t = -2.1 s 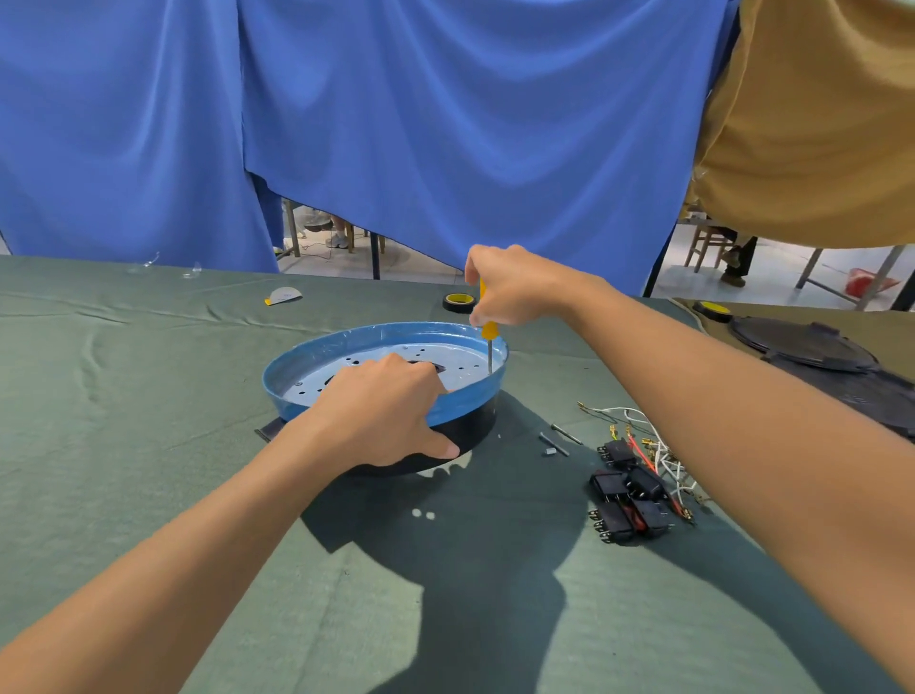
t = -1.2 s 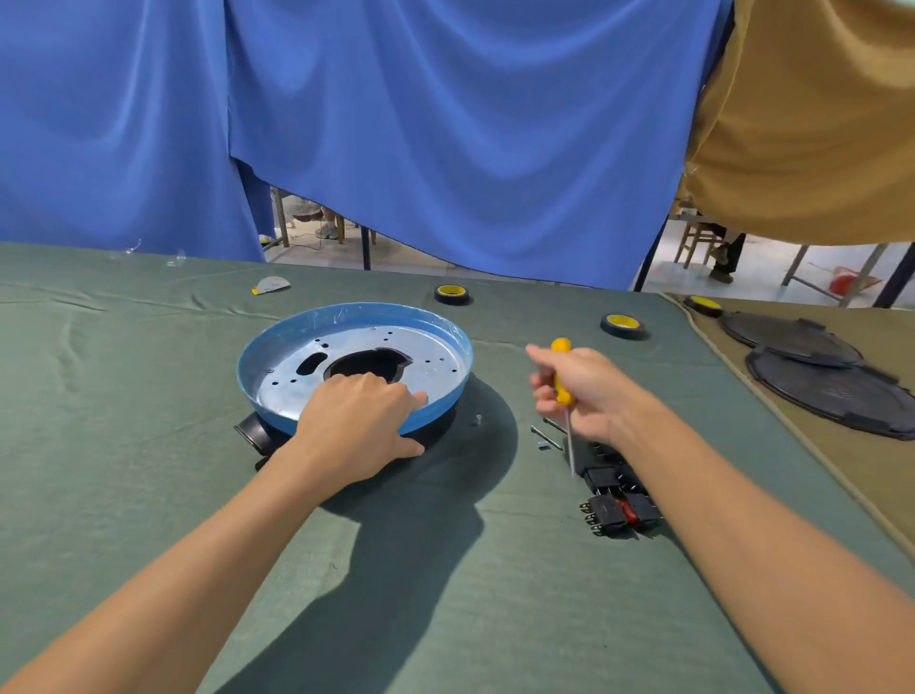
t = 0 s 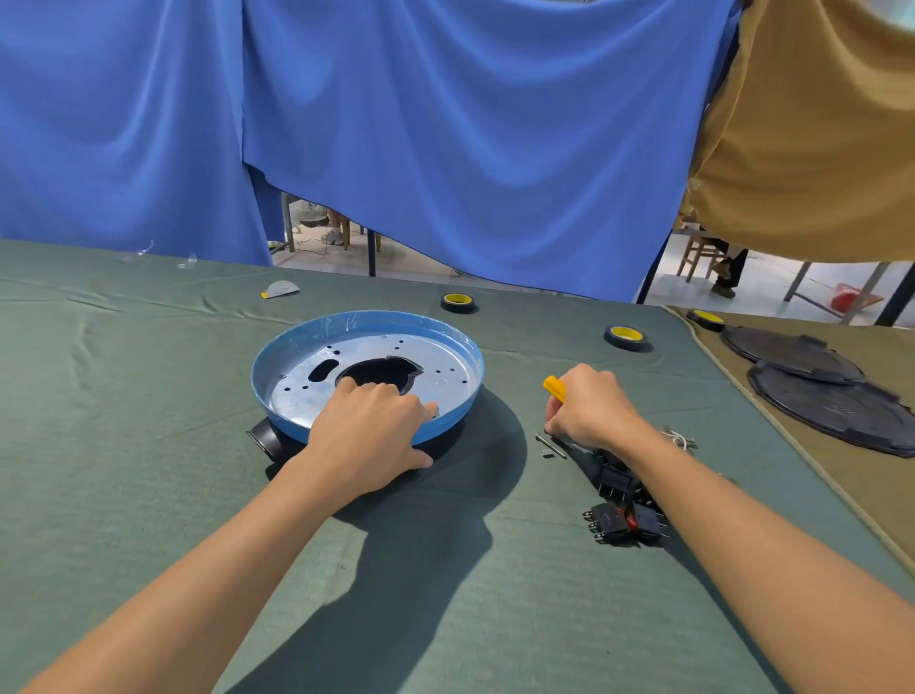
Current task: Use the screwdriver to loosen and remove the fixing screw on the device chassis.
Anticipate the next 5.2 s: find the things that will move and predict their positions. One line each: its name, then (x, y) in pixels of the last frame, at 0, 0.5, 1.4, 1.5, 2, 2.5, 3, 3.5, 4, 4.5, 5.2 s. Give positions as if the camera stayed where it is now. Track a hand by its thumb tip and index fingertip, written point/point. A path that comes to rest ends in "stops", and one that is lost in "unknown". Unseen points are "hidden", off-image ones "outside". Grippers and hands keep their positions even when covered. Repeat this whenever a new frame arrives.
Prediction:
yellow-handled screwdriver: (560, 392) (564, 412) (566, 388) (557, 368) (540, 395) (543, 385) (526, 367) (505, 334) (485, 317) (497, 329) (490, 327)
round blue and black device chassis: (367, 384) (368, 385) (371, 390) (379, 393) (408, 386) (407, 385) (388, 388) (389, 384) stops
left hand: (436, 441)/(431, 394) (438, 439)/(433, 393) (440, 450)/(439, 399) (440, 463)/(449, 405) (366, 444)/(406, 401) (507, 417)/(484, 404) (465, 414)/(441, 426) (467, 419)/(440, 406) (493, 432)/(441, 416) (486, 422)/(455, 396) (491, 420)/(457, 383)
right hand: (555, 421)/(555, 419) (563, 429)/(557, 434) (543, 395)/(569, 416) (528, 371)/(544, 396) (508, 389)/(508, 389) (525, 376)/(521, 383) (499, 366)/(504, 387) (466, 269)/(487, 317) (465, 257)/(504, 295) (483, 276)/(509, 314) (469, 279)/(498, 312)

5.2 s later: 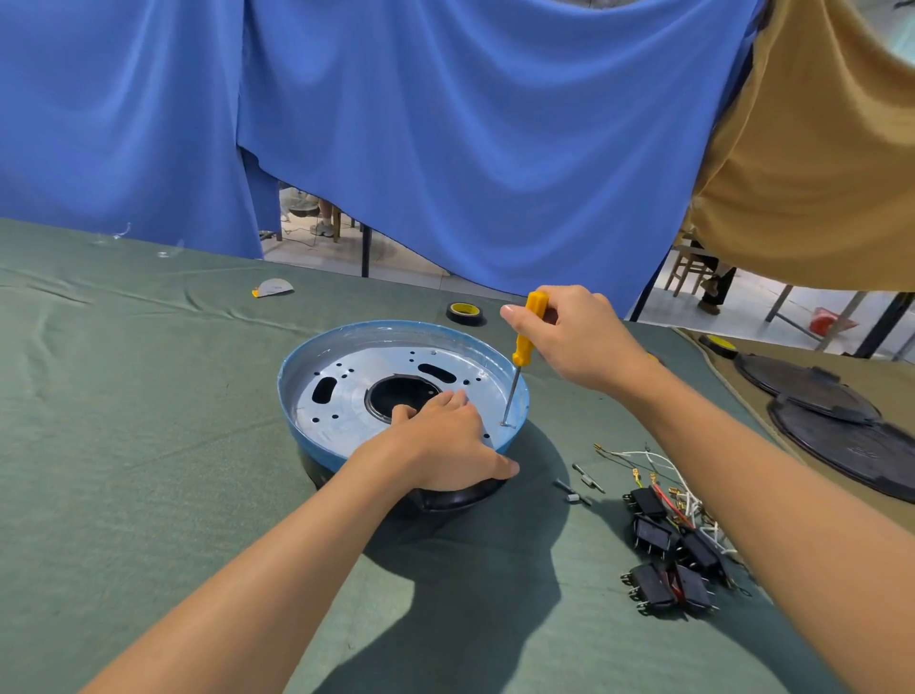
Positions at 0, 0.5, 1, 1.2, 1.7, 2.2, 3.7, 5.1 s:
left hand: (516, 459)/(474, 410) (517, 458)/(476, 419) (516, 462)/(475, 425) (516, 461)/(474, 428) (516, 460)/(473, 426) (515, 460)/(476, 422) (515, 455)/(473, 438) (515, 455)/(475, 434)
right hand: (502, 300)/(532, 339) (479, 312)/(513, 339) (494, 352)/(498, 350) (551, 349)/(526, 364) (510, 339)/(527, 350) (485, 358)/(524, 351) (495, 320)/(537, 339) (496, 321)/(531, 334)

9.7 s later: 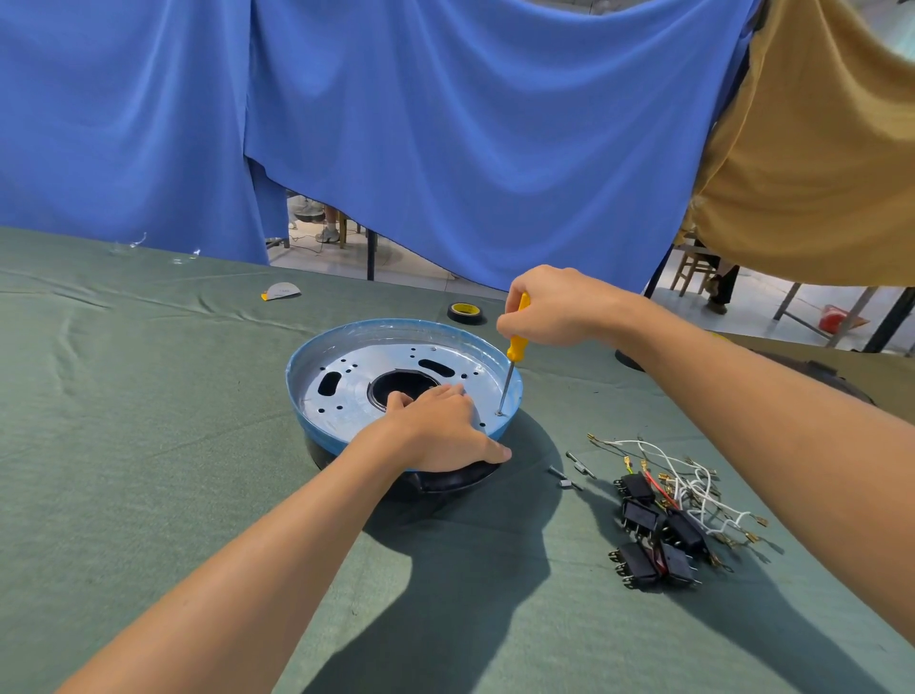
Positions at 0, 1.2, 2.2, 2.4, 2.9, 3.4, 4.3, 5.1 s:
yellow-handled screwdriver: (515, 352) (517, 348) (554, 313) (577, 347) (598, 387) (584, 390) (577, 388) (586, 380)
long metal screw: (499, 414) (501, 410) hidden hidden hidden hidden hidden (508, 387)
left hand: (509, 442)/(470, 421) (480, 400)/(485, 381) (505, 400)/(501, 401) (504, 397)/(507, 403) (499, 403)/(502, 406) (500, 390)/(483, 391) (498, 404)/(497, 409) (506, 361)/(498, 365)
right hand: (491, 321)/(512, 327) (502, 318)/(506, 319) (556, 285)/(564, 286) (598, 331)/(602, 337) (623, 374)/(622, 387) (605, 374)/(606, 389) (600, 373)/(598, 387) (609, 364)/(609, 379)

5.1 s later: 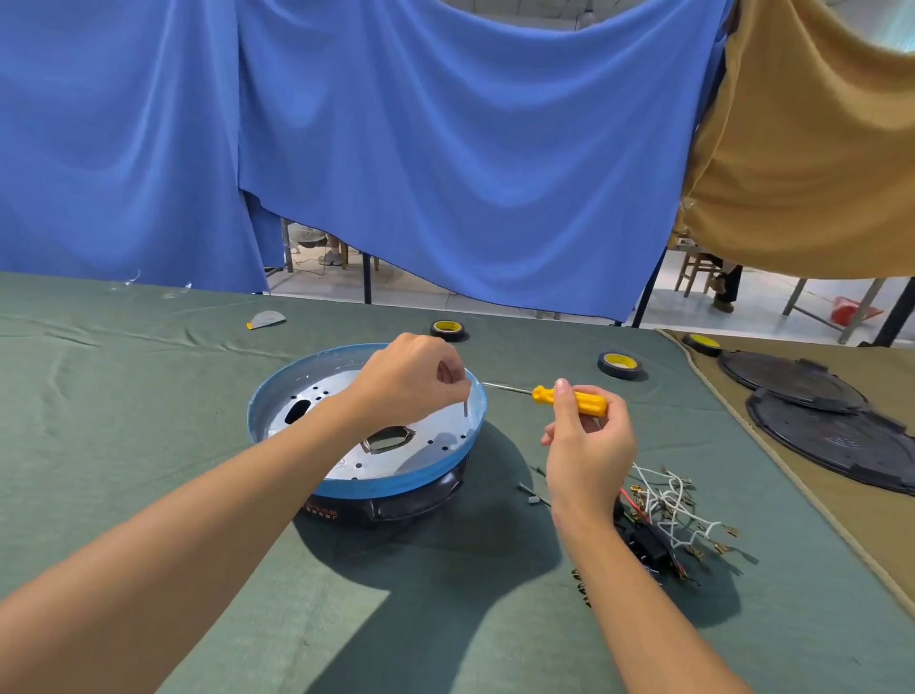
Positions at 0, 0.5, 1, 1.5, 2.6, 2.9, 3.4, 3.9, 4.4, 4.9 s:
yellow-handled screwdriver: (545, 395) (585, 440) (577, 421) (558, 435) (474, 382) (460, 402) (492, 291) (498, 414) (476, 435) (567, 426)
round blue and black device chassis: (367, 428) (367, 428) (364, 428) (365, 430) (367, 430) (363, 421) (361, 413) (344, 413) (343, 413) (382, 422)
long metal screw: (466, 406) (519, 387) (550, 439) (539, 454) stops
small metal spacer sleeve: hidden hidden hidden hidden hidden hidden hidden (457, 470) (505, 464) (550, 458)
left hand: (468, 380)/(462, 385) (505, 356)/(504, 365) (509, 427)/(480, 400) (466, 516)/(436, 438) (424, 506)/(431, 448) (429, 494)/(432, 432) (418, 484)/(402, 449) (388, 493)/(412, 424) (393, 488)/(412, 423) (417, 502)/(444, 438)
right hand: (565, 378)/(568, 393) (539, 382)/(537, 390) (562, 441)/(556, 442) (551, 448)/(557, 454) (451, 331)/(486, 369) (430, 358)/(471, 387) (496, 217)/(517, 273) (474, 444)/(482, 442) (474, 456)/(482, 457) (562, 451)/(557, 457)

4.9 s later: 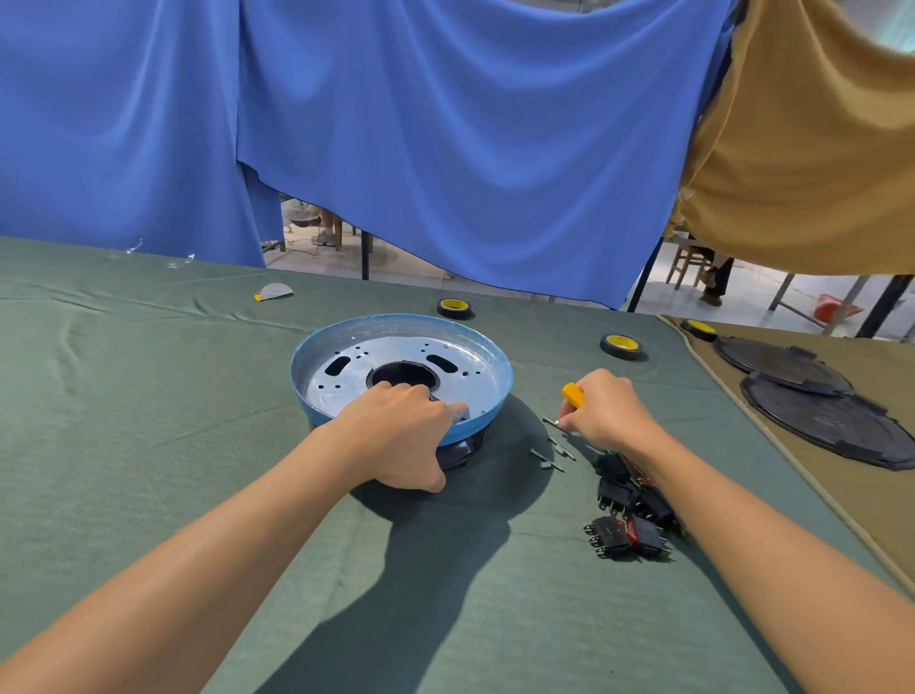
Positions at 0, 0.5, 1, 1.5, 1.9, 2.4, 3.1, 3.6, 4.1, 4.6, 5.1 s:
yellow-handled screwdriver: (576, 398) (572, 408) (530, 371) (532, 363) (537, 370) (538, 380) (542, 318) (511, 336) (517, 336) stops
left hand: (436, 462)/(461, 405) (438, 476)/(469, 415) (369, 458)/(454, 406) (491, 429)/(484, 406) (484, 431)/(480, 438) (428, 423)/(429, 426) (484, 411)/(459, 423) (460, 417)/(480, 408) (480, 398)/(470, 397) (483, 403)/(480, 397) (487, 404)/(480, 395)
right hand: (570, 421)/(566, 426) (568, 421)/(572, 429) (524, 385)/(519, 406) (526, 386)/(529, 395) (520, 390)/(527, 403) (514, 392)/(518, 414) (523, 262)/(522, 279) (510, 287)/(513, 278) (514, 291)/(518, 285) stops

